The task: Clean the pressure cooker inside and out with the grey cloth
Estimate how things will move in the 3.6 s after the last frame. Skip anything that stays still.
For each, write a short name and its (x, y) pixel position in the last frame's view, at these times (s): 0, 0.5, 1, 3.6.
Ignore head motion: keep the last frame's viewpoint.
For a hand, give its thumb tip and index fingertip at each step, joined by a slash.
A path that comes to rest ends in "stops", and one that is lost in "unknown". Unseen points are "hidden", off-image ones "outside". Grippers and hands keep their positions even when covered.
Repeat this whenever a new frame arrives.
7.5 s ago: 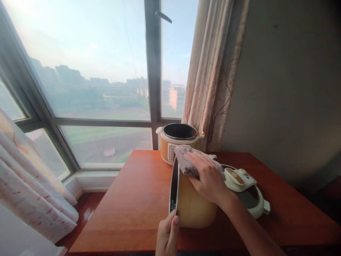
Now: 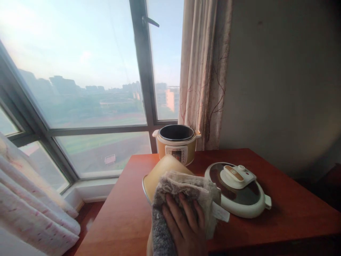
grey cloth: (184, 203) (177, 181) (181, 191) (190, 169)
right hand: (170, 229)/(161, 210) (153, 210)/(150, 180) (161, 222)/(155, 194) (186, 162)/(180, 156)

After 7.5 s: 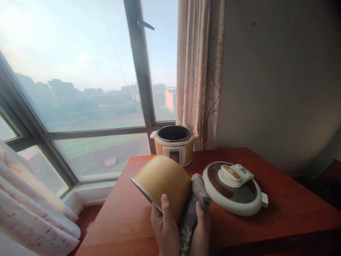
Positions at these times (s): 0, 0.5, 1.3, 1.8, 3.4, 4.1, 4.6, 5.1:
gold inner pot: (163, 186) (173, 199) (168, 199) (161, 195) (175, 195) (179, 200) stops
grey cloth: (194, 206) (182, 170) (202, 192) (201, 200) (196, 235) (182, 204) stops
left hand: (163, 195)/(165, 189) (179, 211)/(181, 213) (176, 232)/(174, 245) (168, 227)/(166, 237) (170, 234)/(175, 239) (165, 206)/(171, 197) (152, 186)/(151, 199) (154, 187)/(151, 201)
right hand: (188, 204)/(184, 192) (172, 185)/(163, 165) (196, 171)/(192, 174) (203, 183)/(200, 182) (199, 195)/(195, 191) (211, 188)/(206, 182) (207, 182)/(206, 175) (207, 186)/(206, 177)

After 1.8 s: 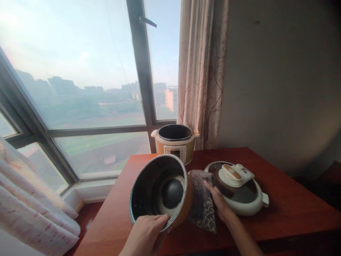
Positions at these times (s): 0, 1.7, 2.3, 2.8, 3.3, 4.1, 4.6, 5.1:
gold inner pot: (161, 193) (176, 194) (180, 198) (181, 200) (182, 201) (175, 121) (174, 122) (174, 129)
grey cloth: (201, 199) (196, 234) (183, 203) stops
left hand: (169, 226)/(167, 236) (171, 232)/(176, 238) (166, 205)/(172, 196) (153, 184)/(152, 197) (155, 186)/(152, 199) (155, 113)/(154, 116) (156, 117)/(156, 121) (158, 125)/(159, 122)
right hand: (203, 183)/(201, 182) (200, 194)/(196, 190) (212, 188)/(207, 181) (209, 182)/(207, 174) (208, 186)/(206, 177) (198, 114)/(197, 110) (193, 115)/(193, 110) (192, 124)/(191, 119)

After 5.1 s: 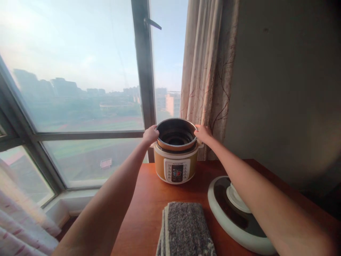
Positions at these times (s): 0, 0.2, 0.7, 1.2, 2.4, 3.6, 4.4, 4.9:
gold inner pot: (176, 137) (176, 139) (176, 145) (179, 148) (182, 155) stops
gold and white pressure cooker body: (176, 163) (176, 163) (176, 169) (178, 175) (183, 189) (179, 189) stops
white and brown pressure cooker lid: (241, 212) (241, 212) (241, 212) (241, 212) (241, 212) (248, 213) (254, 205) (238, 162)
left hand: (158, 132)/(159, 129) (158, 135)/(160, 132) (157, 141)/(159, 140) (158, 141)/(161, 141) (158, 147)/(160, 145) (161, 191)/(153, 180) unknown
right hand: (196, 132)/(195, 126) (196, 133)/(194, 131) (195, 144)/(194, 142) (198, 147)/(198, 141) (205, 154)/(202, 155) (231, 183)/(237, 184) (244, 176)/(246, 177) (229, 133)/(230, 134)

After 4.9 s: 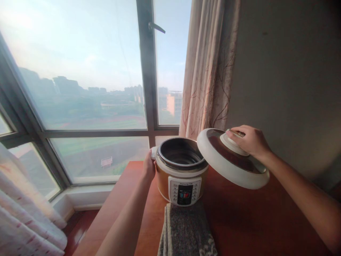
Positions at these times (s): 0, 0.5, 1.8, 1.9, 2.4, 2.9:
white and brown pressure cooker lid: (233, 156) (185, 152) (182, 152) stops
right hand: (227, 132)/(229, 133) (181, 133)/(185, 133) (173, 134)/(179, 135) stops

